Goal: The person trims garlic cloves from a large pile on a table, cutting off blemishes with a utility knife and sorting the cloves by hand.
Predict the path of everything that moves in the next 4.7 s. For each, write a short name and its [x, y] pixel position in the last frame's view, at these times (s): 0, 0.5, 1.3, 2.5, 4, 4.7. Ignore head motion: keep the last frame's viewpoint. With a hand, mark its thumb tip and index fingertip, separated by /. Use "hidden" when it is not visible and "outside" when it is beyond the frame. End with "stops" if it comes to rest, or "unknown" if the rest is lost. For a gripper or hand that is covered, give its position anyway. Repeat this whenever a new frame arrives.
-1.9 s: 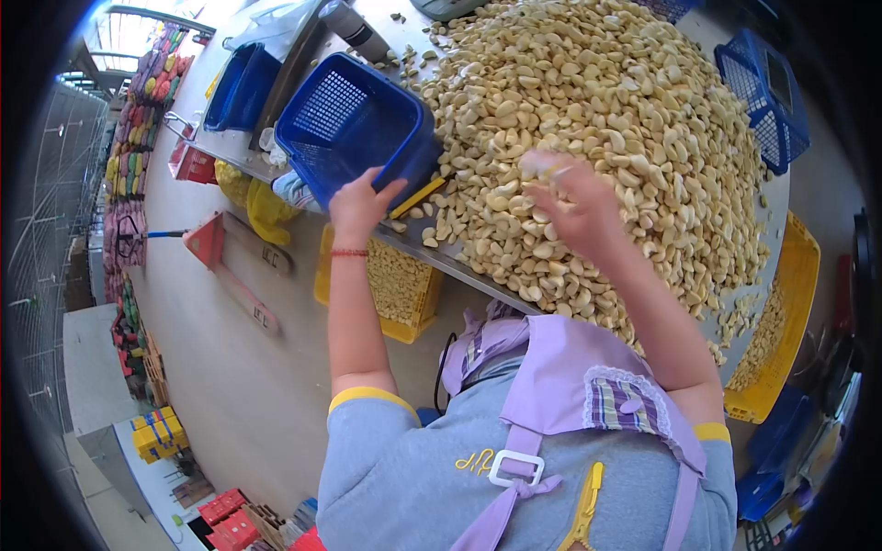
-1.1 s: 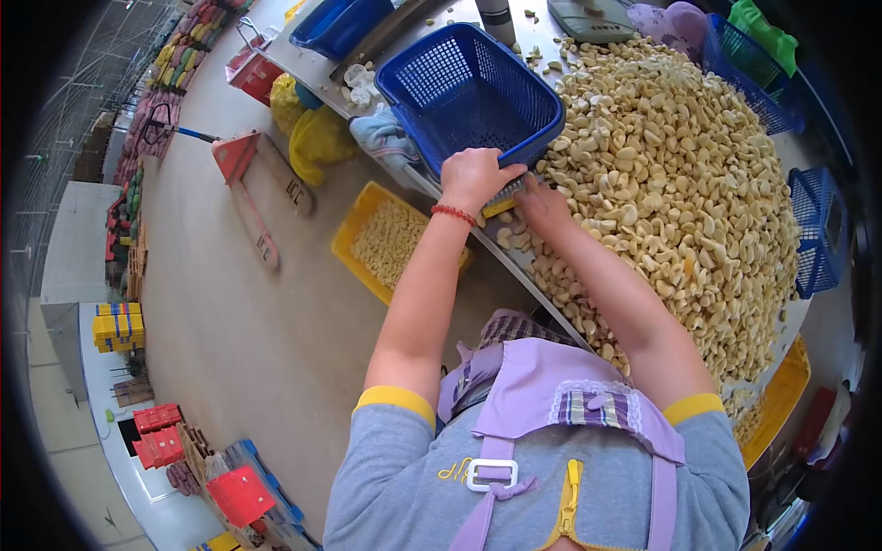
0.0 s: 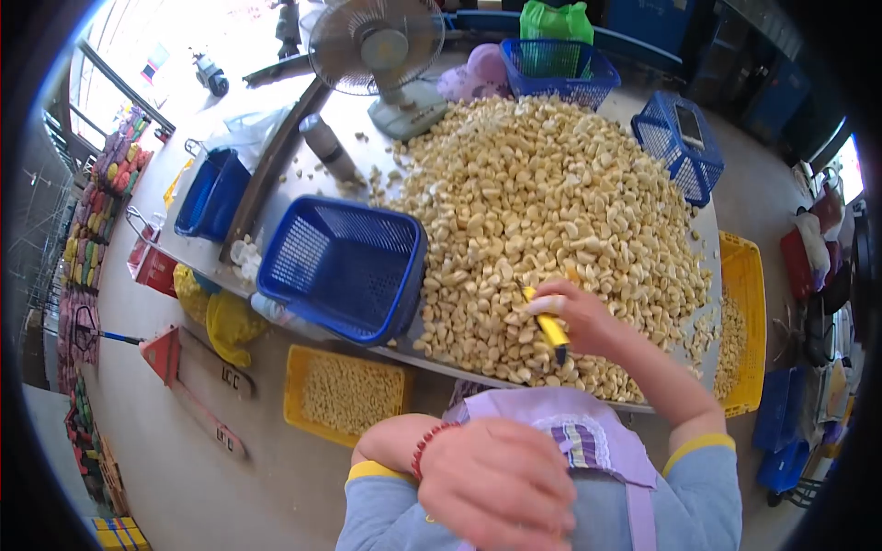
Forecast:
yellow and black utility knife: [547, 324] [660, 303] [684, 294] [773, 349] [732, 348] [729, 345]
left hand: outside/[551, 541] outside [619, 510]/[627, 507] [671, 338]/[671, 332] [678, 331]/[679, 319] [703, 341]/[698, 332]
right hand: [544, 330]/[535, 310] [656, 310]/[660, 286] [679, 304]/[686, 288] [766, 357]/[776, 336] [731, 332]/[722, 337] [720, 347]/[714, 335]

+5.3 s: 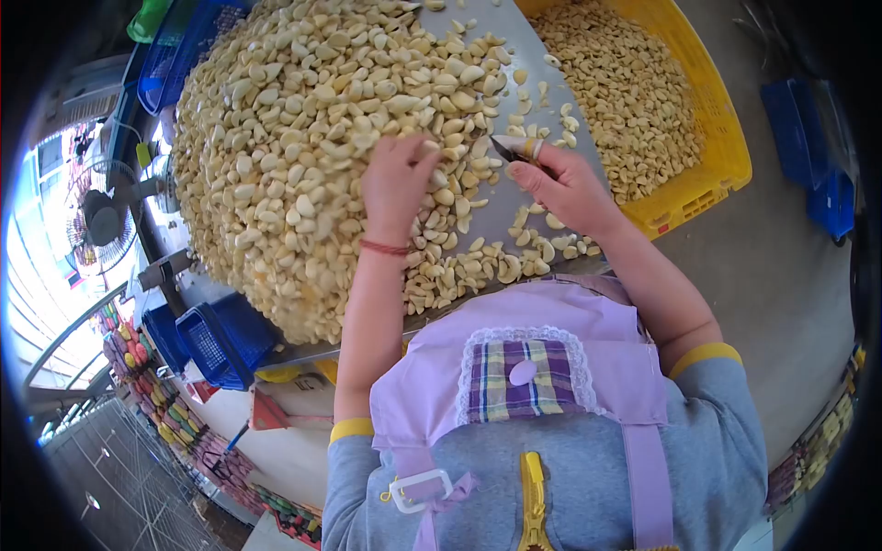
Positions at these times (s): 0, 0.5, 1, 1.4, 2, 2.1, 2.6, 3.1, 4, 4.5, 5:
yellow and black utility knife: [531, 164] [515, 203] [520, 211] [565, 193] [522, 201] [517, 213] [521, 169] [496, 205] [526, 220] [519, 206] [557, 194]
peeled garlic clove: [430, 146] [470, 192] [481, 192] hidden hidden hidden hidden hidden hidden hidden hidden
peeled garlic clove: hidden hidden hidden [440, 247] [467, 196] [476, 214] hidden hidden hidden hidden hidden
left hand: [432, 150]/[423, 128] [453, 193]/[460, 193] [467, 202]/[482, 195] [436, 220]/[453, 213] [470, 209]/[454, 194] [470, 228]/[467, 212] [413, 190]/[394, 175] [435, 208]/[429, 193] [229, 341]/[216, 342] [245, 345]/[248, 351] [369, 240]/[353, 236]
right hand: [514, 172]/[502, 152] [497, 217]/[481, 177] [506, 225]/[489, 176] [540, 164]/[526, 149] [499, 206]/[482, 170] [494, 219]/[472, 185] [512, 175]/[498, 151] [481, 215]/[466, 177] [502, 181]/[503, 193] [498, 164]/[497, 176] [544, 146]/[540, 164]

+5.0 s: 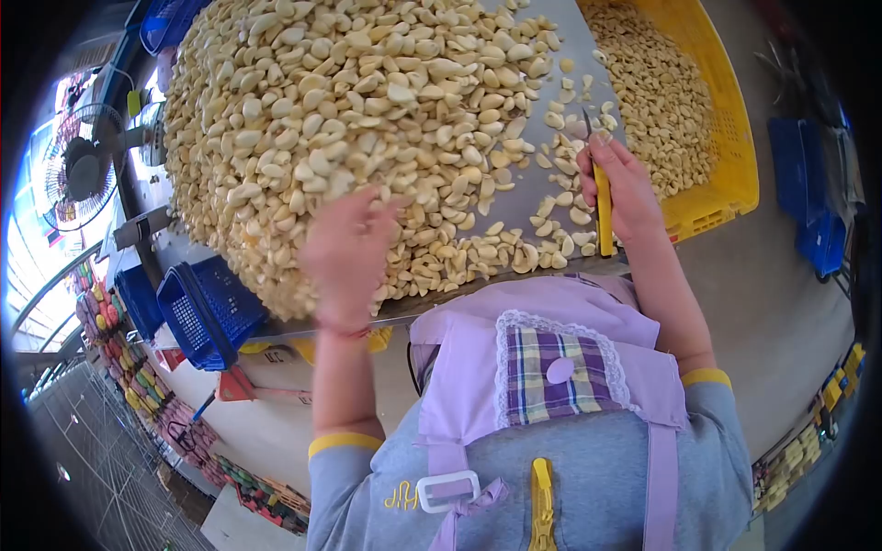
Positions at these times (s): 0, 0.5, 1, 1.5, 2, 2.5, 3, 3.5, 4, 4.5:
yellow and black utility knife: [601, 190] [580, 199] [586, 178] [572, 172] [579, 161] [595, 155] [588, 156] [596, 171] [608, 155] [602, 157]
peeled garlic clove: hidden hidden hidden hidden hidden [467, 78] [525, 144] [545, 152] hidden hidden
left hand: [394, 209]/[376, 202] [452, 179]/[456, 159] [507, 168]/[504, 163] [415, 142]/[420, 132] [414, 99]/[431, 98] [464, 85]/[465, 72] [516, 146]/[523, 131] [546, 153]/[526, 138] [530, 60]/[522, 54] [555, 131]/[557, 121]
right hand: [596, 140]/[587, 157] [564, 159]/[551, 165] [566, 177]/[558, 142] [554, 171]/[539, 144] [562, 161]/[547, 134] [578, 154]/[568, 125] [566, 157]/[560, 116] [576, 179]/[563, 125] [593, 134]/[576, 110] [586, 158]/[574, 124]

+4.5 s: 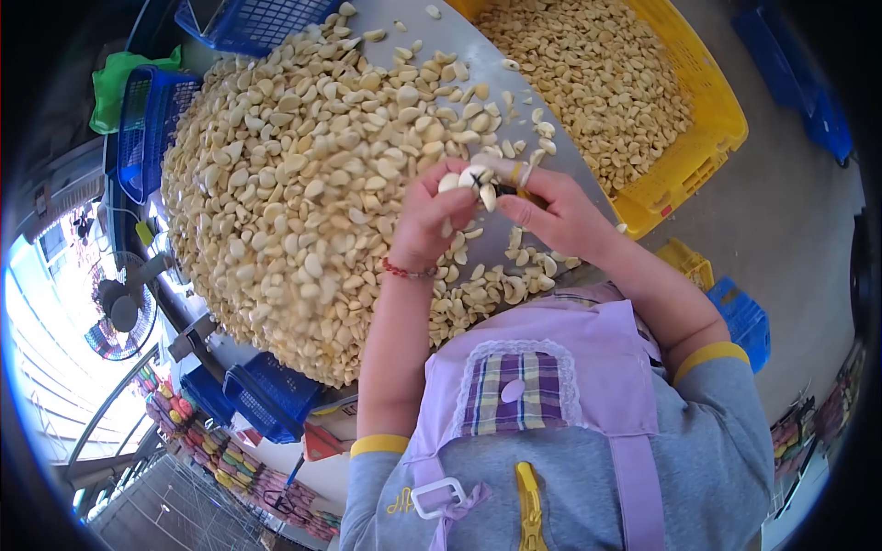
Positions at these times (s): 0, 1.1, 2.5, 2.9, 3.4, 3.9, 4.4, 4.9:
yellow and black utility knife: [524, 194] [510, 201] [525, 227] [536, 223] [510, 235] [560, 196] [527, 208] [545, 192]
left hand: [466, 192]/[474, 172] [459, 196]/[452, 181] [383, 270]/[375, 256] [424, 263]/[420, 246] [449, 253]/[452, 245] [466, 204]/[460, 197] [453, 212]/[455, 206] [438, 197]/[442, 187]
right hand: [503, 206]/[487, 171] [491, 215]/[480, 160] [500, 185]/[500, 201] [508, 186]/[511, 206] [491, 246]/[472, 214] [537, 160]/[524, 166] [510, 218]/[492, 182] [522, 181]/[503, 164]

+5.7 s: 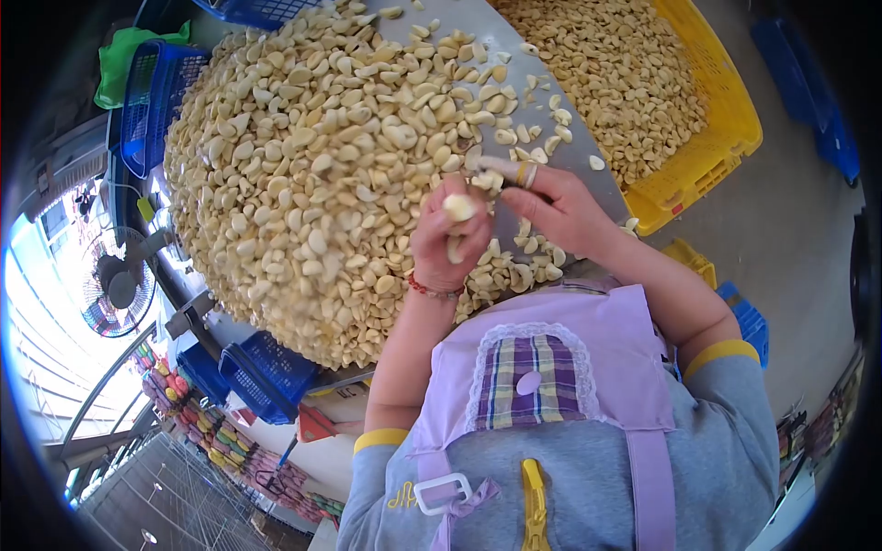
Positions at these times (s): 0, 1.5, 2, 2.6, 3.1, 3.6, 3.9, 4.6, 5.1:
yellow and black utility knife: [532, 193] [540, 210] [521, 211] [490, 243] [517, 215] [493, 223] [482, 241] [485, 226] [548, 204]
peeled garlic clove: hidden hidden hidden hidden [348, 272] [395, 219] [436, 227] hidden hidden
left hand: [436, 214]/[454, 200] [215, 375]/[208, 394] [339, 228]/[328, 216] [440, 245]/[434, 230] [343, 264]/[342, 254] [393, 234]/[386, 208] [434, 244]/[419, 213] [432, 231]/[425, 211] [368, 269]/[381, 265]
right hand: [508, 197]/[489, 160] [511, 171]/[496, 162] [495, 194]/[484, 170] [471, 262]/[453, 205] [489, 210]/[475, 187] [478, 240]/[461, 197] [470, 259]/[448, 210] [472, 248]/[453, 202] [514, 164]/[497, 146]

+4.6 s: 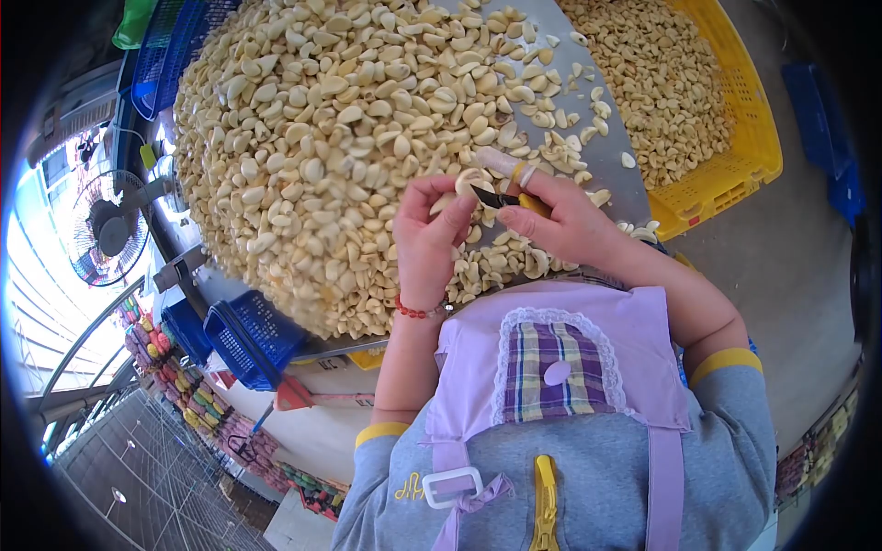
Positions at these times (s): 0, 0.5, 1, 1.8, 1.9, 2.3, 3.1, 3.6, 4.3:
yellow and black utility knife: [521, 201] [585, 189] [567, 186] [534, 186] [533, 190] [526, 212] [559, 209] [575, 210] [524, 231]
left hand: [464, 198]/[458, 177] [387, 230]/[401, 228] [474, 203]/[469, 193] [413, 178]/[401, 172] [418, 170]/[406, 167] [460, 202]/[456, 195] [195, 329]/[181, 337] [451, 247]/[450, 231] [463, 260]/[463, 243]
right hand: [505, 221]/[489, 172] [559, 143]/[541, 123] [539, 180]/[523, 152] [509, 192]/[491, 162] [510, 197]/[492, 165] [506, 226]/[490, 176] [533, 170]/[517, 151] [546, 173]/[531, 156] [499, 241]/[475, 195]

